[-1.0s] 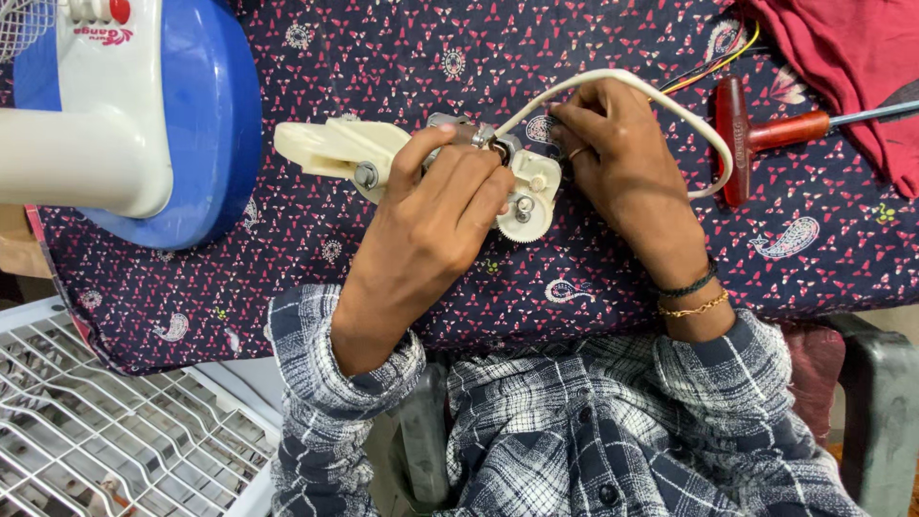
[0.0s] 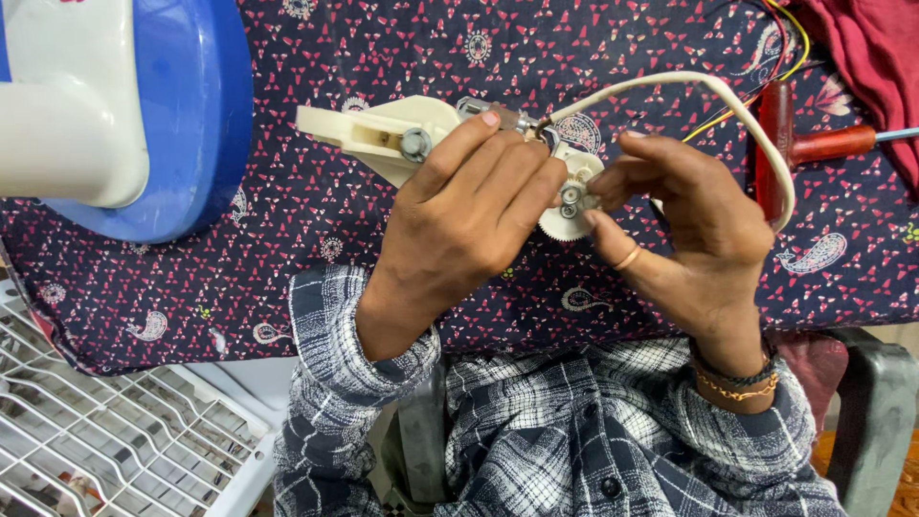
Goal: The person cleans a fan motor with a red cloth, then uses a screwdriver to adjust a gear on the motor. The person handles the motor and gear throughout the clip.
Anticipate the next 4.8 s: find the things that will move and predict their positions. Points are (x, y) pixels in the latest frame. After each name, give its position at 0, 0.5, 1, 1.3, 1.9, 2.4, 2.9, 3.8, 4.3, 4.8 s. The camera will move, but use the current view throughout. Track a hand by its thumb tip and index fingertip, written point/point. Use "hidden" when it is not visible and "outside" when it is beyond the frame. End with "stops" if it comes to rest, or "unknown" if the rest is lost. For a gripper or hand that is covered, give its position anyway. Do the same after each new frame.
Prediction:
red T-handle screwdriver: (890, 135) (890, 135) (890, 135) (890, 135) (890, 135) (890, 135) (890, 135) (890, 135) outside outside
left hand: (528, 178)/(542, 161) (540, 178)/(547, 161) (533, 176)/(547, 160) (538, 178)/(545, 165) (552, 169)/(561, 147) (548, 178)/(561, 150) (549, 196)/(588, 147) (813, 412)/(870, 390) outside outside
right hand: (587, 220)/(632, 142) (580, 215)/(638, 120) (578, 213)/(635, 120) (592, 214)/(647, 121) (576, 208)/(639, 122) (577, 208)/(635, 120) (582, 221)/(647, 125) outside outside outside

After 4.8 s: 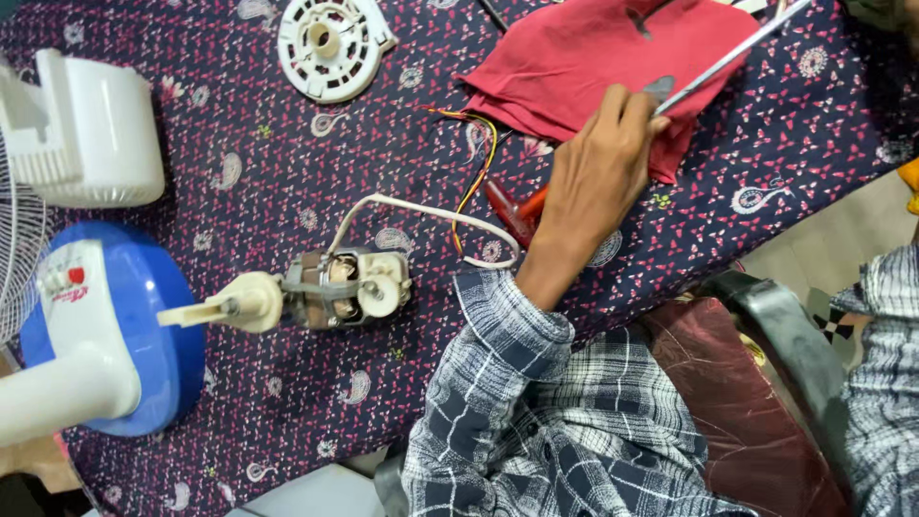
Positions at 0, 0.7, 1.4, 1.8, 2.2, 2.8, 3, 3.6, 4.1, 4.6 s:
red T-handle screwdriver: (653, 115) (605, 367) (397, 424) (364, 443) (457, 430) (470, 406) (470, 409) (469, 411) (466, 407) (567, 254)
small metal screw: hidden hidden hidden hidden (384, 415) (397, 340) (406, 338) (396, 363) (380, 380) hidden
left hand: (666, 119)/(653, 101) (547, 469)/(547, 439) (363, 491)/(369, 470) (326, 513)/(336, 488) (391, 511)/(399, 490) (413, 481)/(421, 459) (415, 485)/(421, 462) (410, 488)/(412, 464) (406, 482)/(404, 462) (498, 487)/(473, 445)
right hand: (754, 100)/(755, 90) (708, 249)/(689, 228) (445, 391)/(435, 373) (350, 401)/(327, 386) (386, 418)/(377, 399) (407, 337)/(398, 336) (411, 325)/(407, 331) (390, 355)/(405, 354) (371, 379)/(380, 358) (517, 253)/(521, 233)

